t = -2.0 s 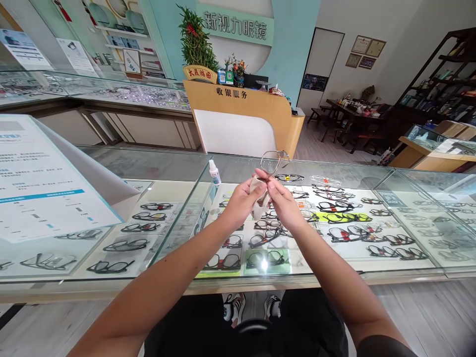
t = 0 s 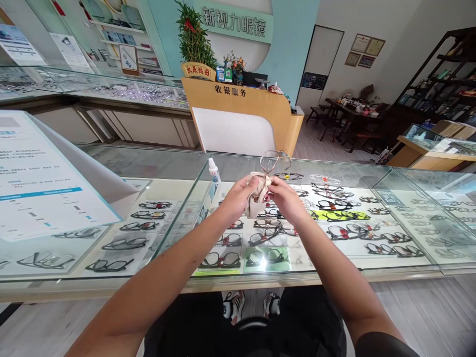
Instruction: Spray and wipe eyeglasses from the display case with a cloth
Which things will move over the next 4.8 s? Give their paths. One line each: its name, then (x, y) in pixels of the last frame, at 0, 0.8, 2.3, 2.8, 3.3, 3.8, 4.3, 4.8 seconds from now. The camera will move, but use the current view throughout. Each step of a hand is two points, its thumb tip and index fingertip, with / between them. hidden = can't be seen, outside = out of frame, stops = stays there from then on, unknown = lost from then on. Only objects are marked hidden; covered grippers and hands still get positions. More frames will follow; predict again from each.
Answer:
clear pinkish-brown eyeglasses: (271, 172) (269, 176) (279, 170) (269, 180) (267, 179) (260, 132) (267, 103) (265, 108)
beige cleaning cloth: (257, 193) (258, 201) (239, 191) (238, 190) (236, 190) stops
left hand: (261, 177)/(264, 185) (267, 182)/(266, 190) (250, 181)/(245, 182) (265, 190)/(255, 159) (259, 184)/(244, 161) (250, 142)/(215, 102) (254, 111)/(215, 70) (260, 118)/(222, 89)
right hand: (268, 183)/(267, 188) (267, 183)/(266, 186) (285, 171)/(279, 177) (274, 184)/(271, 195) (295, 171)/(288, 169) (314, 140)/(313, 167) (299, 132)/(330, 79) (289, 130)/(310, 93)

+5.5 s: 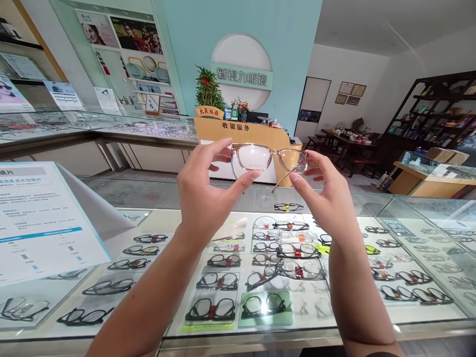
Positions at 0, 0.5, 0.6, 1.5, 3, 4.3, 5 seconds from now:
clear pinkish-brown eyeglasses: (270, 160) (274, 162) (275, 162) (278, 160) (271, 161) (264, 151) (260, 150)
left hand: (257, 170)/(237, 143) (261, 174)/(242, 148) (261, 173)/(243, 148) (258, 171)/(248, 147) (259, 170)/(241, 146) (247, 165)/(228, 131) (249, 167)/(227, 133)
right hand: (292, 176)/(301, 152) (290, 177)/(302, 155) (290, 177)/(303, 156) (296, 175)/(310, 152) (290, 176)/(295, 159) (287, 173)/(300, 140) (289, 175)/(296, 145)

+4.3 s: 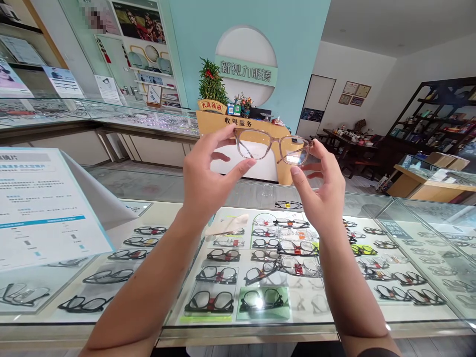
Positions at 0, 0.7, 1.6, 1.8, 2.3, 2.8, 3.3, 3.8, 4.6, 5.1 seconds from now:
clear pinkish-brown eyeglasses: (272, 147) (268, 146) (269, 152) (273, 157) (273, 159) (274, 159) (275, 161) (275, 170) (276, 181) (278, 176)
left hand: (254, 160)/(237, 126) (256, 163)/(235, 127) (261, 168)/(236, 129) (267, 176)/(239, 134) (263, 170)/(238, 131) (262, 172)/(240, 134) (265, 176)/(243, 136) (269, 182)/(259, 146) (269, 194)/(266, 155) (266, 177)/(257, 152)
right hand: (294, 170)/(309, 138) (297, 173)/(306, 142) (303, 163)/(306, 149) (312, 157)/(306, 156) (313, 159)/(313, 160) (314, 160)/(316, 162) (316, 164)/(316, 160) (300, 170)/(296, 166) (279, 186)/(275, 192) (280, 176)/(274, 181)

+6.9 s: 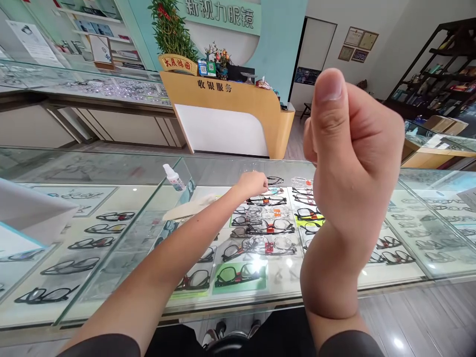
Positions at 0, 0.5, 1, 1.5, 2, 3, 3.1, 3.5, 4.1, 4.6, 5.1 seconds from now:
black eyeglasses with yellow tag: (272, 180) (269, 171) (262, 155) (202, 140) (187, 129) (186, 128) (186, 128) (194, 131) (194, 129) (189, 124) (187, 122)

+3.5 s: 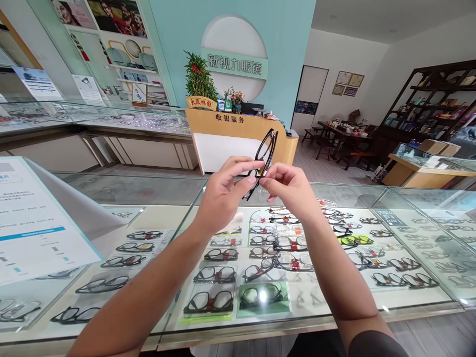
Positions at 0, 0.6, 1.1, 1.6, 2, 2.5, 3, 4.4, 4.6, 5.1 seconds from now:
black eyeglasses with yellow tag: (262, 165) (260, 163) (257, 160) (256, 159) (256, 160) (253, 160) (252, 161) (245, 169) (246, 166) (263, 172)
left hand: (254, 177)/(266, 166) (254, 176)/(265, 164) (251, 169)/(255, 159) (252, 169)/(245, 160) (251, 171)/(242, 160) (244, 170)/(234, 154) (240, 171)/(231, 155) (231, 180)/(227, 166) (235, 176)/(230, 164) (255, 184)/(249, 172)
right hand: (256, 183)/(266, 186) (258, 181)/(267, 185) (257, 176)/(267, 181) (259, 174)/(262, 173) (261, 176)/(264, 176) (273, 174)/(274, 174) (279, 174)/(279, 174) (290, 179)/(288, 179) (293, 169)/(294, 173) (258, 170)/(271, 182)

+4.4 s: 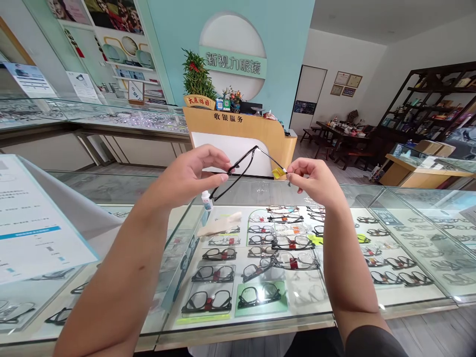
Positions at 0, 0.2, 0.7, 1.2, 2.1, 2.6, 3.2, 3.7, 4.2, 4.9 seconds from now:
black eyeglasses with yellow tag: (244, 169) (245, 165) (262, 171) (244, 146) (252, 155) (260, 162) (267, 168) (269, 166) (266, 167) (259, 171)
left hand: (230, 179)/(227, 165) (235, 175)/(229, 163) (255, 183)/(248, 171) (236, 158)/(220, 153) (248, 169)/(231, 159) (255, 175)/(246, 166) (261, 184)/(250, 164) (252, 174)/(252, 164) (251, 168)/(249, 164) (249, 172)/(243, 167)
right hand: (289, 178)/(287, 178) (292, 169)/(293, 172) (257, 169)/(270, 182) (276, 164)/(283, 172) (267, 166)/(273, 178) (251, 181)/(257, 176) (252, 173)/(249, 178) (257, 170)/(254, 177) (254, 172)/(252, 178) (243, 179)/(243, 185)

